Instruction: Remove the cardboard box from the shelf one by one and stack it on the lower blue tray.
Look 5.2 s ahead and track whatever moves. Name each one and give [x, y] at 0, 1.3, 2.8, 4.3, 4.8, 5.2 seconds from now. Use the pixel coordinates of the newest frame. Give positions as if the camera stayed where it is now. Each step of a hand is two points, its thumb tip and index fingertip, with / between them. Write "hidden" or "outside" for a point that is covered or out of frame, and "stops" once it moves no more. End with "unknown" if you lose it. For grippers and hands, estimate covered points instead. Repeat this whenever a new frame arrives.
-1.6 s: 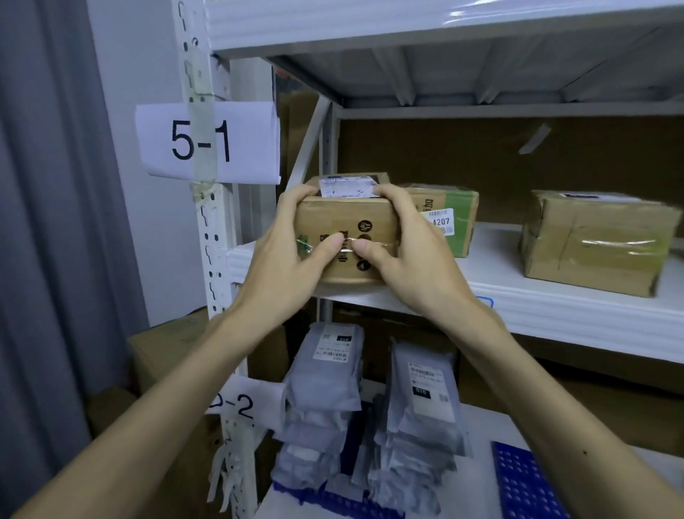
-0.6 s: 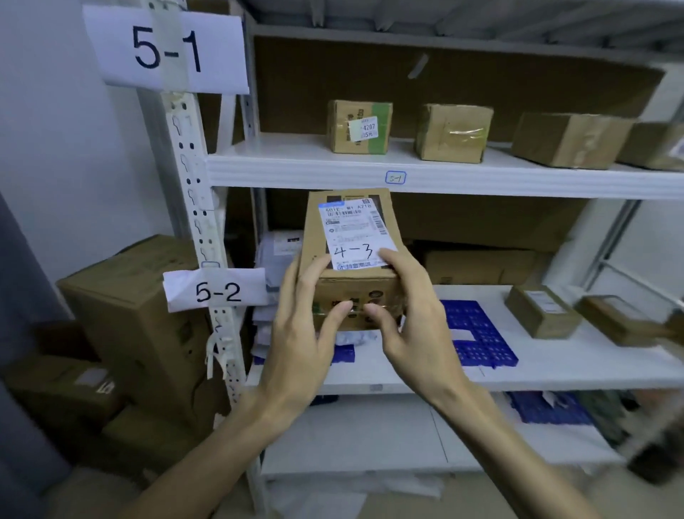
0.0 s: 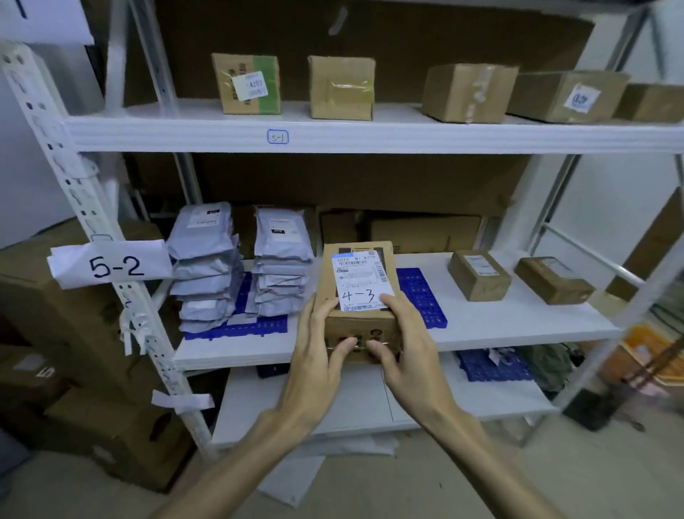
brown cardboard box with 4-3 label: [359, 297] [371, 284] [364, 284] stops
left hand: [350, 336]/[339, 296] [370, 289]/[366, 268] [364, 290]/[362, 272] [313, 128]/[302, 99] [256, 82]/[249, 52] [228, 63]/[220, 27]
right hand: [373, 341]/[379, 295] [386, 290]/[384, 272] [390, 297]/[383, 278] [348, 137]/[341, 90] [284, 78]/[277, 44] [253, 61]/[255, 30]

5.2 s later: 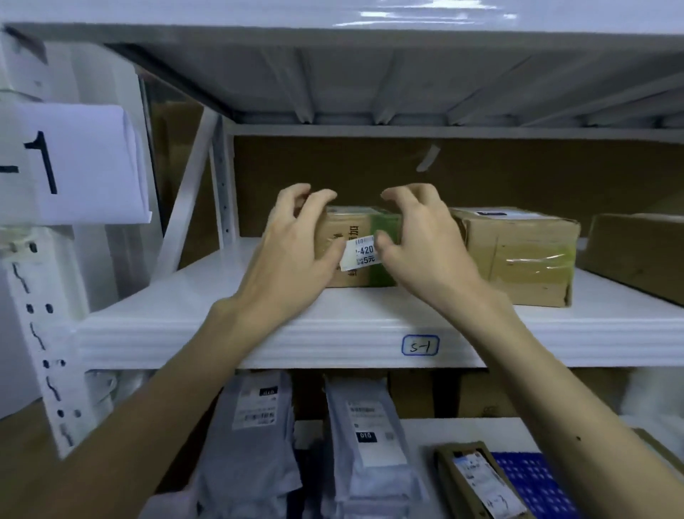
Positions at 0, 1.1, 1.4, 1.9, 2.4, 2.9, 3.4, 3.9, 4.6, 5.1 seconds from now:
cardboard box with green stripe: [358, 247] [354, 251] [331, 295] outside outside outside outside [589, 496] [571, 489] [574, 489]
left hand: [341, 235]/[335, 189] [359, 279]/[346, 212] [330, 354]/[309, 258] outside outside outside outside outside/[585, 496] outside/[578, 502] outside/[580, 488]
right hand: [377, 230]/[381, 189] [375, 270]/[382, 208] [357, 340]/[366, 252] outside outside outside outside outside/[618, 500] outside/[599, 505] outside/[599, 502]

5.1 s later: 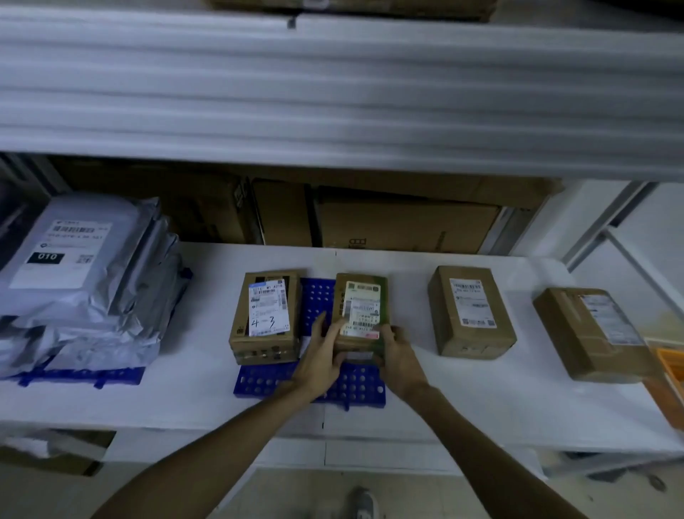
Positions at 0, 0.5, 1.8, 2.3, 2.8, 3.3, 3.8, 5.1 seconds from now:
left hand: [344, 355]/[350, 316] [307, 403]/[313, 370] unknown
right hand: [372, 354]/[373, 328] [340, 426]/[345, 387] unknown

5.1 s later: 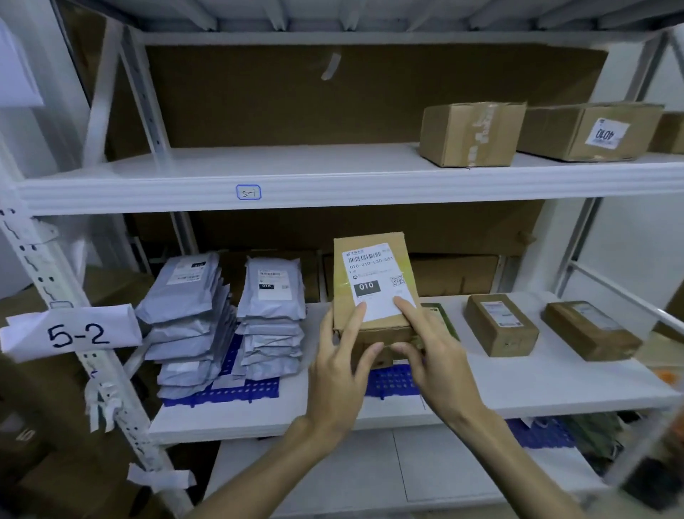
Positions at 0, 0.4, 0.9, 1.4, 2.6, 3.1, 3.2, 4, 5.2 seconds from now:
cardboard box with yellow tape: [374, 294] [395, 284] [378, 285] [371, 305] stops
left hand: [378, 343]/[360, 301] [403, 314]/[388, 283] [382, 302]/[372, 279] [372, 317]/[363, 294] [375, 328]/[371, 302] [386, 335]/[379, 309] [387, 336]/[380, 310] [511, 225]/[495, 187] [485, 119]/[478, 99]
right hand: [396, 342]/[398, 295] [416, 314]/[417, 279] [393, 304]/[392, 274] [381, 318]/[382, 292] [392, 323]/[393, 301] [408, 330]/[409, 309] [408, 334]/[410, 311] [555, 217]/[565, 173] [487, 123]/[491, 96]

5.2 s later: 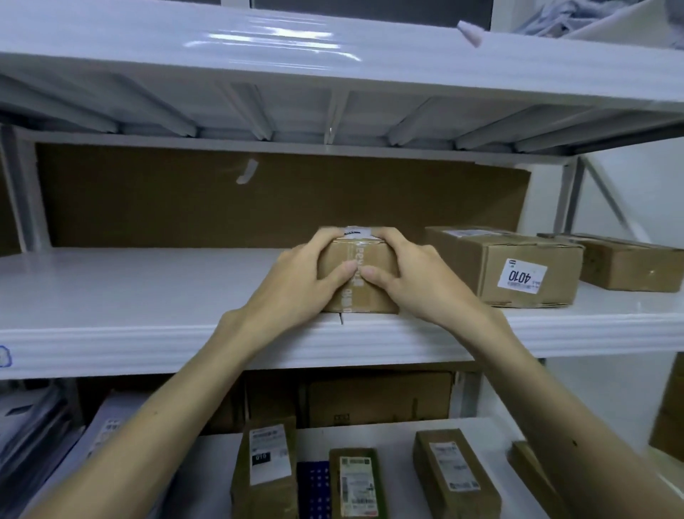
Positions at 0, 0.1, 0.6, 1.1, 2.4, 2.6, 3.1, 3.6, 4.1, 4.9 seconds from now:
cardboard box with TSH label and printed tape: [358, 270] [358, 270] [359, 261] [367, 262] [391, 515] [400, 518] [383, 466] [368, 449] [360, 465] [361, 464]
left hand: [355, 259]/[349, 232] [354, 259]/[349, 232] [358, 267]/[351, 232] [371, 308]/[359, 244] outside outside outside/[379, 478] [364, 484]/[359, 440] [357, 499]/[356, 453] [354, 511]/[344, 474]
right hand: [361, 263]/[369, 227] [361, 263]/[369, 228] [370, 271]/[379, 227] [397, 309]/[409, 236] outside outside outside/[412, 473] [381, 480]/[383, 441] [374, 494]/[373, 458] [388, 507]/[381, 462]

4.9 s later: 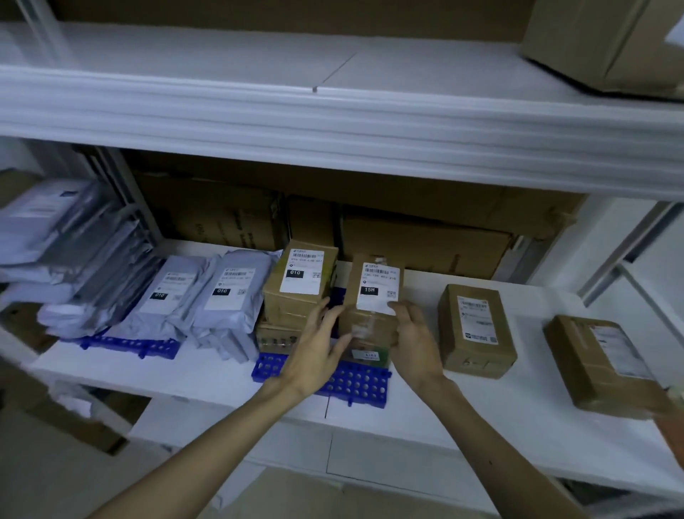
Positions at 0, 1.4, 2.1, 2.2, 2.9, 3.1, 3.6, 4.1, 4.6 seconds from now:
gray mailer bag with 010 label: [168, 294] [169, 294] [191, 295] [191, 295] [203, 284] [199, 288] [189, 293] hidden hidden
gray mailer bag with 010 label: [233, 290] [231, 287] [240, 288] [240, 287] [240, 287] [241, 287] [214, 272] [167, 283] [161, 284]
left hand: [347, 333]/[345, 302] [143, 310]/[147, 298] [184, 303]/[192, 282] [183, 302]/[191, 281] [153, 275]/[165, 266] [148, 290]/[153, 272] [128, 297]/[134, 284] [109, 304]/[117, 300] [113, 293]/[121, 276]
right hand: [385, 338]/[389, 300] [188, 294]/[222, 278] [191, 300]/[224, 279] [193, 300]/[225, 279] [190, 298]/[224, 277] [194, 295]/[225, 276] [166, 280]/[197, 261] [118, 277]/[152, 269] [141, 283]/[151, 272]

